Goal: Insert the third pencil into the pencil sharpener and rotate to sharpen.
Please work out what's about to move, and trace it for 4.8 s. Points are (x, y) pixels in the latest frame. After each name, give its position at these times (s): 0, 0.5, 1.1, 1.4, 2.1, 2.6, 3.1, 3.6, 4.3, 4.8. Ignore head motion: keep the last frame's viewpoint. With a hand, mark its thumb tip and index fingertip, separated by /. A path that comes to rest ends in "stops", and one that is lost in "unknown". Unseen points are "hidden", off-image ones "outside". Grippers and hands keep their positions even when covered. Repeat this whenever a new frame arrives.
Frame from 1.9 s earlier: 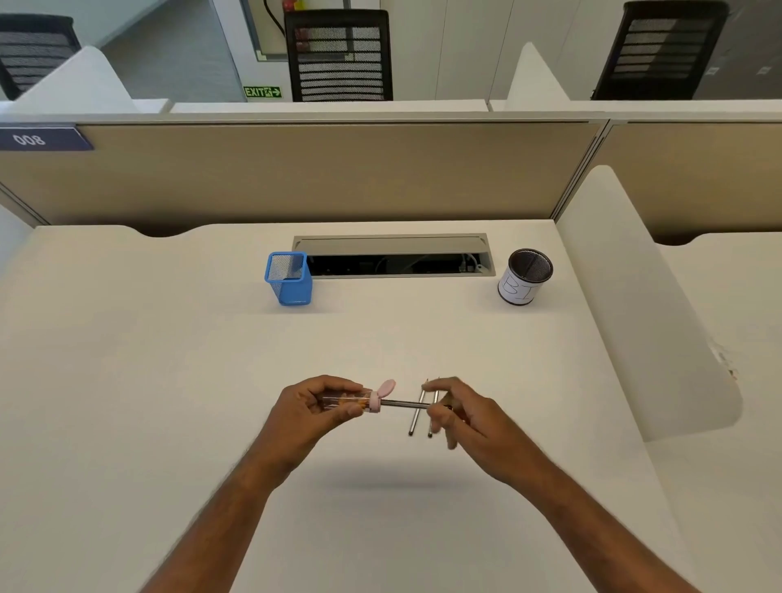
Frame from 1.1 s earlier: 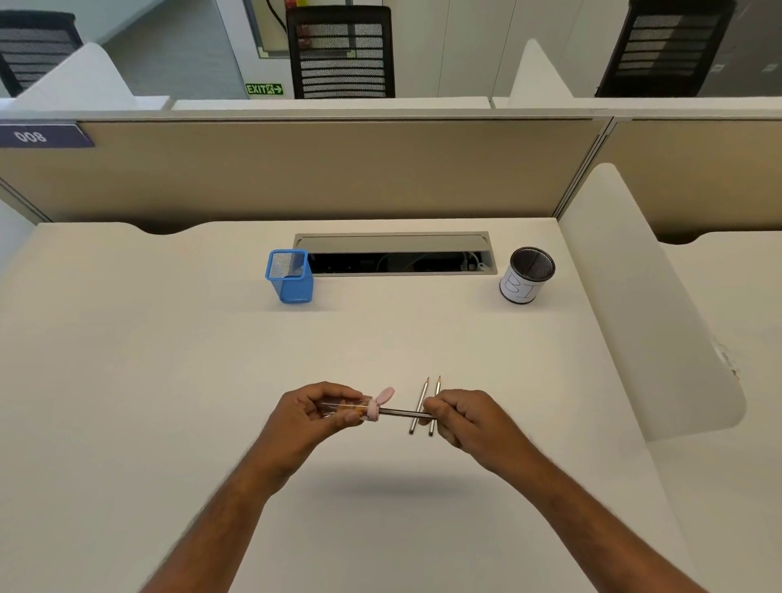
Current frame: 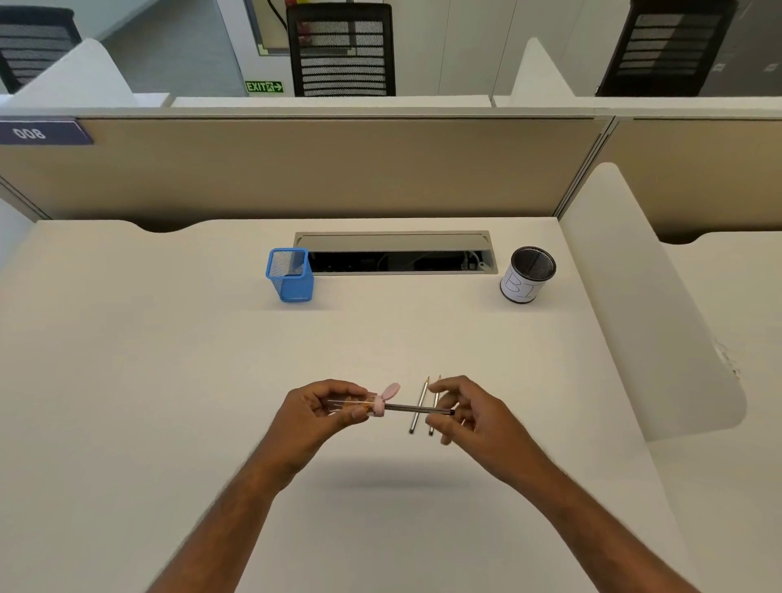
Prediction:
left hand: (364, 411)/(364, 394) (365, 418)/(366, 402) (363, 411)/(361, 395) (360, 418)/(359, 403) (362, 419)/(362, 405) (362, 412)/(362, 398) (369, 418)/(369, 403) (366, 413)/(363, 399) (362, 412)/(361, 399) (349, 415)/(352, 396)
right hand: (432, 413)/(430, 395) (432, 403)/(427, 430) (433, 415)/(426, 414) (426, 403)/(424, 433) (427, 413)/(424, 431) (429, 418)/(425, 409) (431, 403)/(427, 431) (429, 417)/(422, 415) (427, 416)/(426, 414) (446, 407)/(443, 432)

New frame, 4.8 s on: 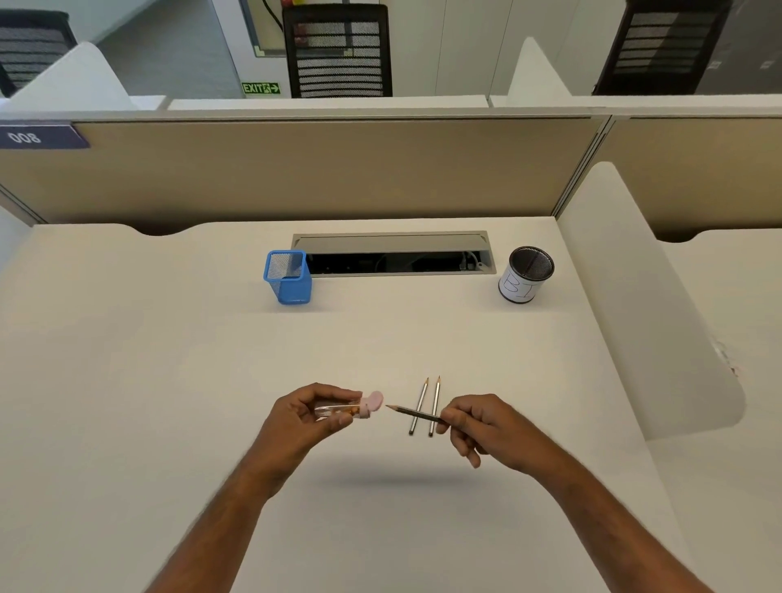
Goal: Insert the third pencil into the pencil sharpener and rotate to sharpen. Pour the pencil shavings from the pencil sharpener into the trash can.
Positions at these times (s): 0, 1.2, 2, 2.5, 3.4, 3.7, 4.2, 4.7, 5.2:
pink pencil sharpener: (363, 407) (350, 412) (378, 420) (386, 414) (396, 400) (429, 373) (486, 322) (533, 262) (546, 241)
clear sharpener shavings container: (337, 410) (328, 421) (354, 426) (366, 421) (378, 429) (418, 400) (475, 335) (520, 285) (555, 244)
striped grey pencil: (423, 416) (454, 402) (459, 392) stops
left hand: (348, 418)/(351, 399) (344, 423)/(336, 414) (370, 423)/(368, 415) (377, 418)/(376, 412) (391, 406)/(387, 405) (419, 385)/(417, 379) (487, 324)/(494, 302) (538, 262)/(539, 257) (544, 244)/(546, 236)
right hand: (445, 409)/(443, 434) (454, 414)/(468, 423) (393, 431)/(396, 379) (386, 418)/(391, 393) (399, 398)/(402, 386) (433, 372)/(422, 369) (495, 321)/(486, 326) (542, 263)/(532, 264) (558, 243)/(547, 243)

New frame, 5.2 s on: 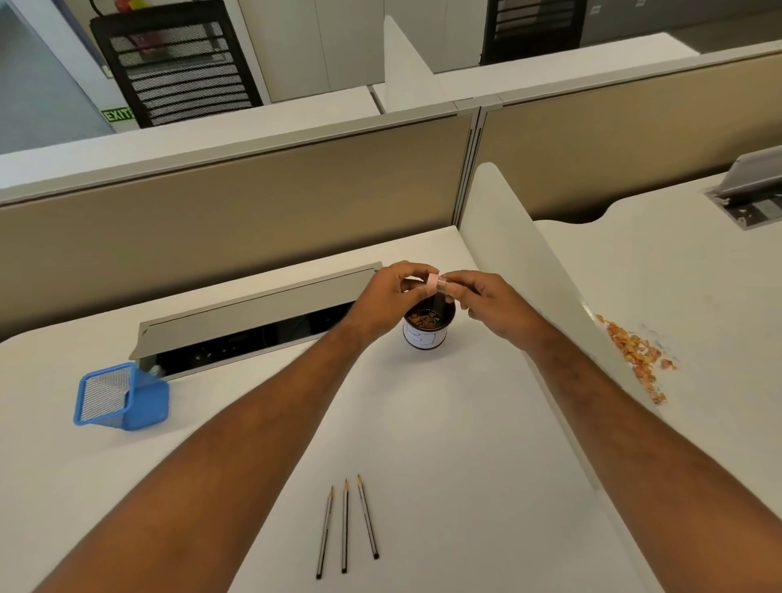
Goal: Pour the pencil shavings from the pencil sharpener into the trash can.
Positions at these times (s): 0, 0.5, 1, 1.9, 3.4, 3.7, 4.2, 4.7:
pink pencil sharpener: (434, 282) (420, 285) (410, 292) (409, 281) (407, 297) stops
left hand: (433, 288)/(435, 275) (420, 287)/(421, 277) (413, 286)/(411, 280) (409, 278)/(410, 268) (409, 294)/(407, 287) stops
right hand: (447, 285)/(437, 284) (449, 294)/(441, 287) (448, 310)/(436, 301) (440, 295)/(428, 261) (443, 302)/(449, 292) (445, 303)/(453, 295) (447, 294)/(449, 281) (448, 294)/(450, 283)

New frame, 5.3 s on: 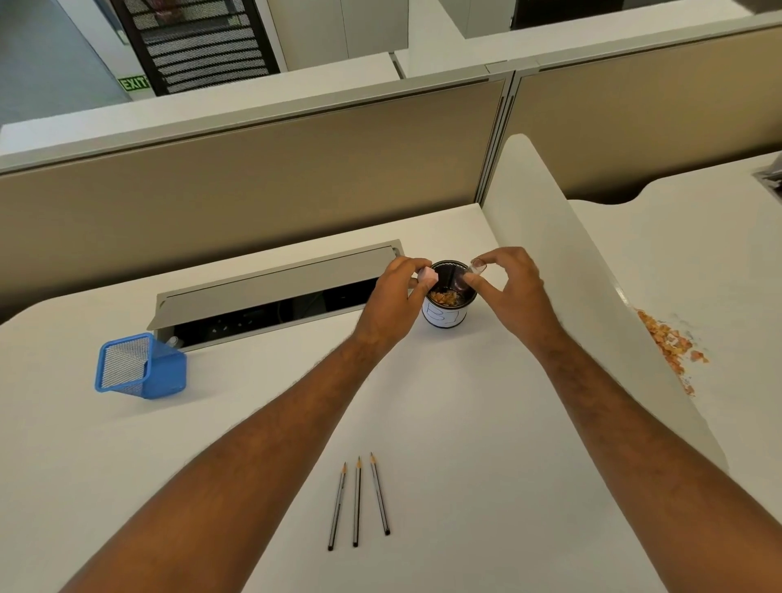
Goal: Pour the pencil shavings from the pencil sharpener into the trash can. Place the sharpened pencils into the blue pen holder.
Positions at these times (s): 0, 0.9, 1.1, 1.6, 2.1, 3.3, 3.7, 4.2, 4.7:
pink pencil sharpener: (428, 276) (405, 325) (384, 363) (345, 461) (321, 515) (391, 472) (417, 458) (410, 465) (409, 465)
clear sharpener shavings container: (472, 273) (431, 321) (410, 362) (371, 464) (342, 520) (397, 495) (422, 479) (416, 487) (412, 484)
striped grey pencil: (337, 506) (337, 506) (337, 506) (337, 506) (337, 506) (337, 506) (340, 498) (326, 492) (238, 484)
left hand: (431, 274)/(429, 268) (406, 330)/(405, 315) (381, 368)/(383, 353) (341, 477)/(339, 452) (318, 551)/(314, 520) (317, 525)/(313, 520) (337, 504)/(322, 502) (308, 506)/(306, 509) (231, 496)/(228, 482)
right hand: (465, 275)/(473, 268) (447, 324)/(443, 311) (426, 366)/(424, 352) (385, 465)/(382, 454) (360, 512)/(356, 519) (398, 512)/(408, 508) (418, 492)/(434, 499) (415, 493)/(440, 514) (408, 508)/(421, 501)

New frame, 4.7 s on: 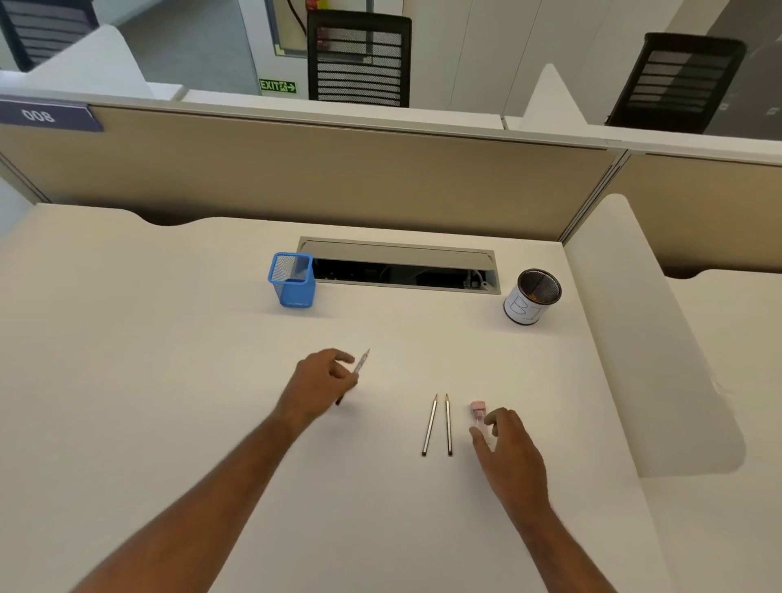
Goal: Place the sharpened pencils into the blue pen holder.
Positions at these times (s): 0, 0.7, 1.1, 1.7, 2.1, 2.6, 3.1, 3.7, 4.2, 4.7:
striped grey pencil: (353, 377) (282, 258) (290, 273) stops
striped grey pencil: (430, 425) (430, 425) (430, 425) (426, 423) (396, 366) (326, 268) (299, 269) (288, 272) stops
left hand: (353, 379)/(352, 369) (280, 250)/(274, 250) (287, 270)/(278, 264) (279, 333)/(264, 320) (324, 377)/(309, 352) stops
right hand: (476, 434)/(490, 429) (424, 424)/(434, 426) (421, 421)/(439, 435) (425, 418)/(435, 429) (394, 375)/(398, 370) (331, 257)/(333, 263) (296, 268)/(304, 266) (316, 262)/(319, 256) (423, 363)/(433, 373) (438, 410)/(448, 416)

